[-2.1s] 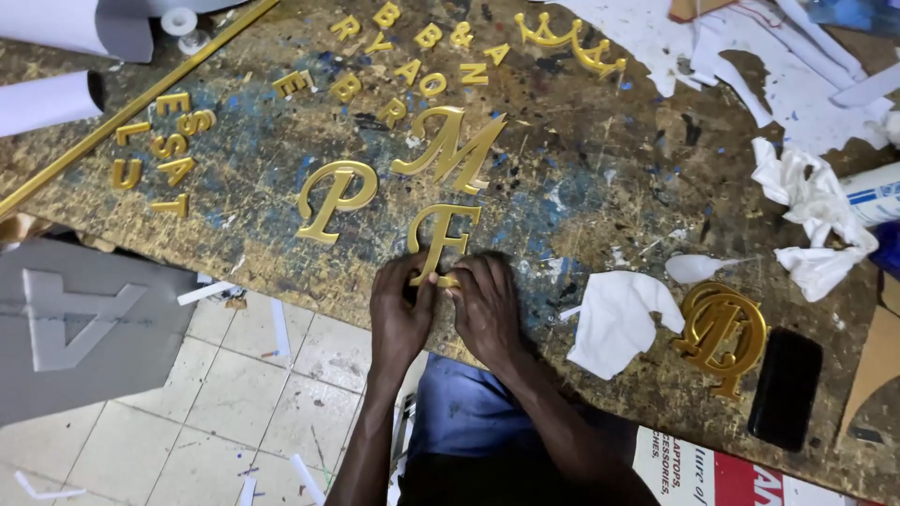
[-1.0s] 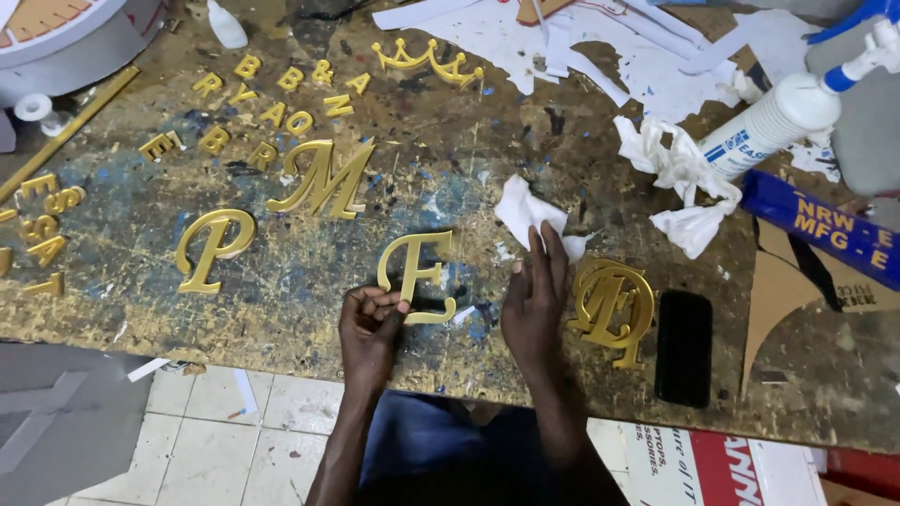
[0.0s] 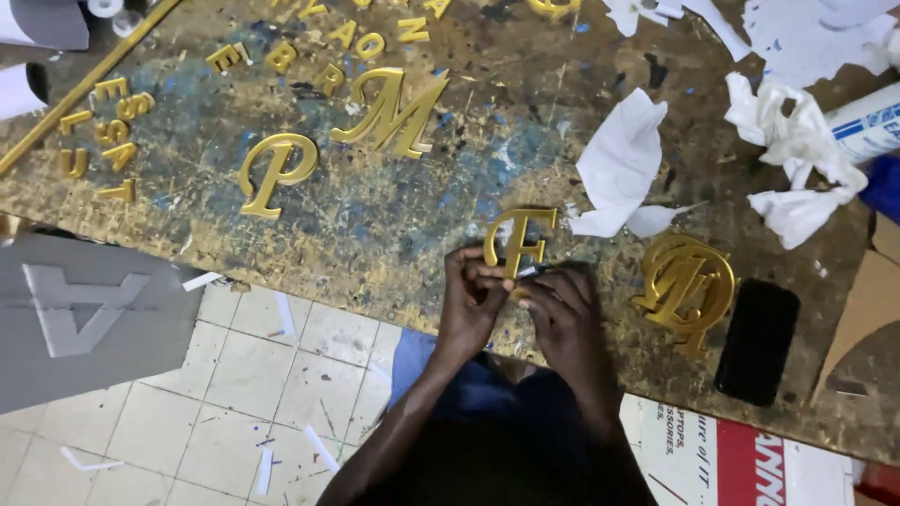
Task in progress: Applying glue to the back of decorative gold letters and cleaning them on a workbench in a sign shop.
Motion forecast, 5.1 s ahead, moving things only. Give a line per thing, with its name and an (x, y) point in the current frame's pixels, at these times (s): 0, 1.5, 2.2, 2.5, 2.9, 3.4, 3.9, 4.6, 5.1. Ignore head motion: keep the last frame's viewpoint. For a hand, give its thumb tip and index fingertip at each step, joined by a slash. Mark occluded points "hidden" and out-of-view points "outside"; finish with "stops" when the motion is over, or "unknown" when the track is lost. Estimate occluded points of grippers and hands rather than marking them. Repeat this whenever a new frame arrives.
shiny gold script letter E: (517, 243) (535, 260) (523, 259) (505, 254) (482, 252) (471, 254) (445, 266) (426, 283) (425, 282)
beige backing letter E: (519, 246) hidden (527, 263) stops
small white glue bottle: (651, 219) (651, 219) (651, 219) (666, 217) (641, 193) (612, 289) (591, 276) (580, 272) (579, 272)
left hand: (510, 278)/(482, 251) (501, 252)/(502, 235) (491, 241)/(496, 233) (473, 239)/(479, 230) (452, 237)/(459, 229) (444, 237)/(448, 230) (415, 247)/(421, 237) (404, 251)/(413, 242) (403, 249)/(412, 240)
right hand: (526, 299)/(518, 287) (554, 314)/(537, 299) (604, 246)/(592, 234) (643, 213)/(665, 204) (614, 189)/(622, 183) (590, 294)/(618, 281) (571, 286)/(588, 266) (571, 279)/(576, 268) (571, 279)/(577, 268)

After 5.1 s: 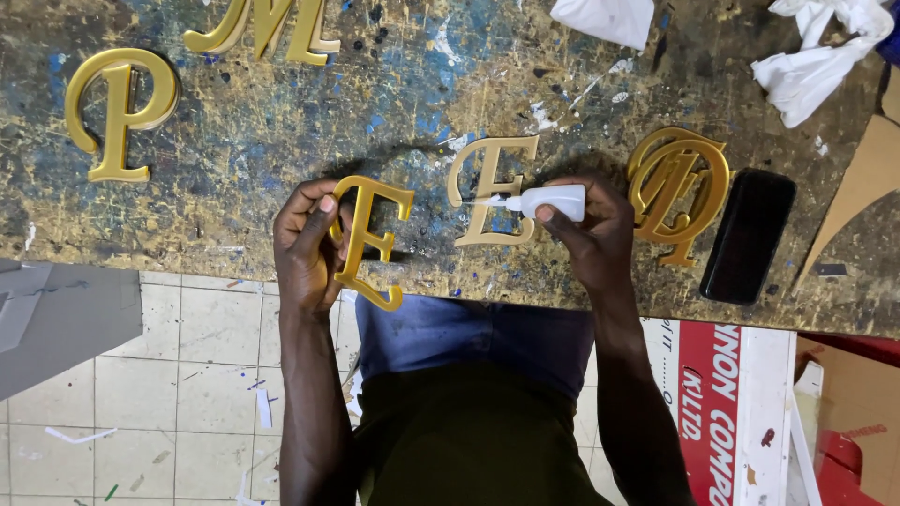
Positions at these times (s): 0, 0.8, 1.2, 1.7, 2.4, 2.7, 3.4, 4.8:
small white glue bottle: (553, 201) (550, 195) (550, 189) (552, 179) (566, 170) (575, 169) (604, 177) (629, 199)
right hand: (543, 207)/(549, 191) (539, 203)/(548, 186) (538, 196)/(548, 179) (540, 185)/(551, 169) (553, 174)/(565, 157) (559, 171)/(575, 155) (590, 176)/(602, 164) (617, 196)/(630, 186)

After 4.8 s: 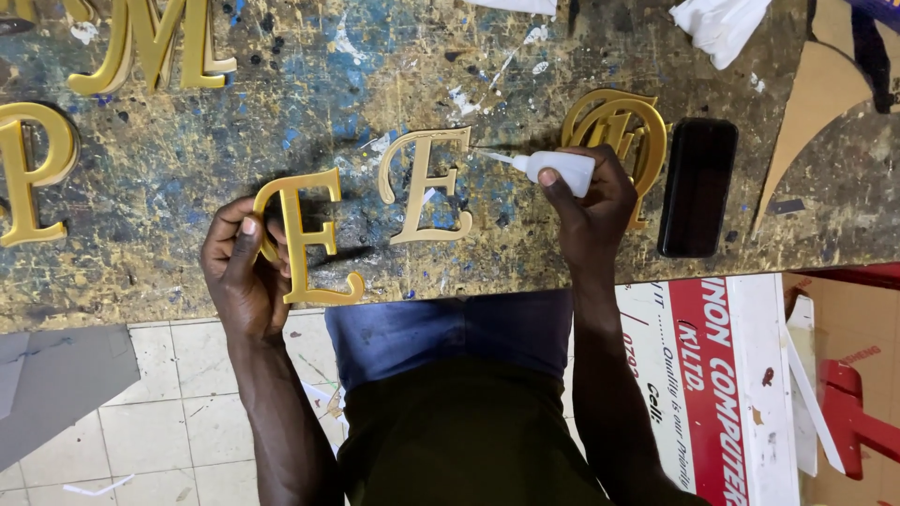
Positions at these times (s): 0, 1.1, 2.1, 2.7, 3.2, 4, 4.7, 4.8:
small white glue bottle: (558, 171) (519, 160) (511, 192) (506, 209) (503, 223) (490, 241) (503, 240) (507, 242)
right hand: (546, 170)/(559, 157) (502, 162)/(517, 145) (494, 197)/(509, 179) (493, 213)/(505, 195) (488, 229)/(501, 209) (479, 249)/(489, 227) (491, 247)/(500, 225) (495, 248)/(505, 226)

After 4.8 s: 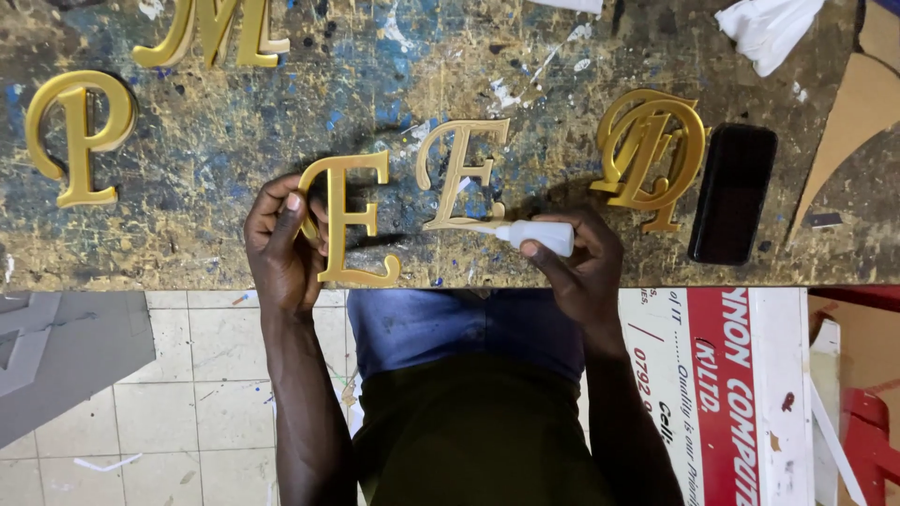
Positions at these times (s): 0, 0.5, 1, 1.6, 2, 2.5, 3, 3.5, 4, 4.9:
small white glue bottle: (540, 236) (563, 241) (583, 243) (592, 233) (592, 240) (592, 215) (548, 197) (565, 198) (579, 201) (578, 214)
right hand: (527, 242)/(538, 221) (553, 245)/(564, 225) (574, 245)/(586, 230) (579, 237)/(591, 221) (584, 243)/(594, 229) (578, 218)/(590, 201) (533, 203)/(546, 185) (548, 200)/(563, 186) (567, 201)/(579, 188) (565, 214)/(578, 201)

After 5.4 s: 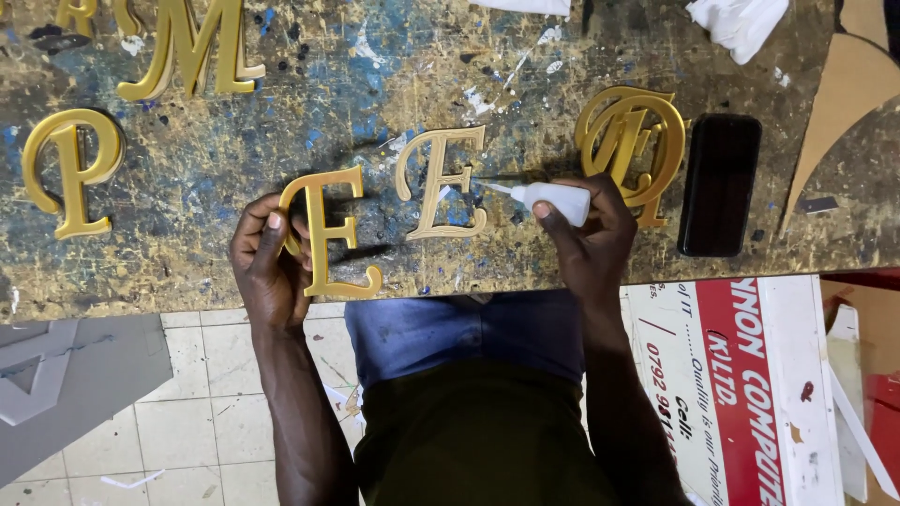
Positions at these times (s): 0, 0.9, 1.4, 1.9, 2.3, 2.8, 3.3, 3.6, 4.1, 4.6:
small white glue bottle: (555, 201) (541, 145) (542, 112) (583, 209) (576, 209) (573, 212) (574, 217) (572, 223) (556, 226) (558, 186)
right hand: (542, 203)/(556, 188) (523, 163)/(541, 121) (528, 121)/(560, 91) (569, 221)/(584, 203) (560, 219)/(573, 212) (558, 221)/(574, 214) (559, 224)/(575, 216) (557, 231)/(571, 223) (542, 235)/(557, 227) (549, 201)/(566, 173)

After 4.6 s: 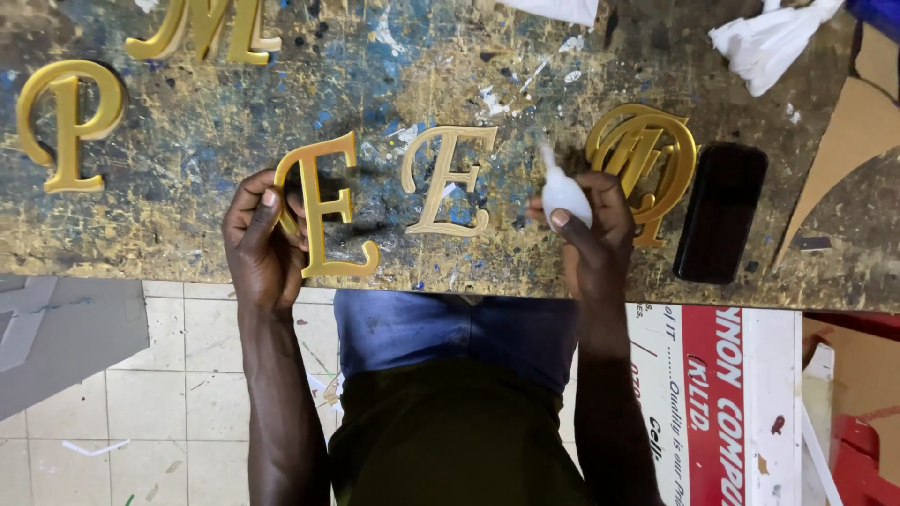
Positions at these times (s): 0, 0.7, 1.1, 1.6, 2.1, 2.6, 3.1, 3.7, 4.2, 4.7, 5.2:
shiny gold script letter E: (321, 208) (348, 201) (416, 202) (432, 199) (438, 189) (442, 185) (446, 182) stops
small white glue bottle: (564, 195) (552, 117) stops
left hand: (269, 193)/(278, 176) (296, 216)/(295, 185) (367, 211)/(368, 177) (386, 196)/(388, 168) (396, 197)/(390, 159) (362, 197)/(358, 162) (396, 241)/(400, 226) (403, 239)/(405, 226) stops
right hand: (554, 210)/(573, 184) (583, 159)/(612, 133) (480, 257)/(455, 241) (461, 260)/(449, 250) (470, 252)/(452, 237) (465, 252)/(449, 237) (467, 240)/(448, 224) (467, 237)/(452, 222) stops

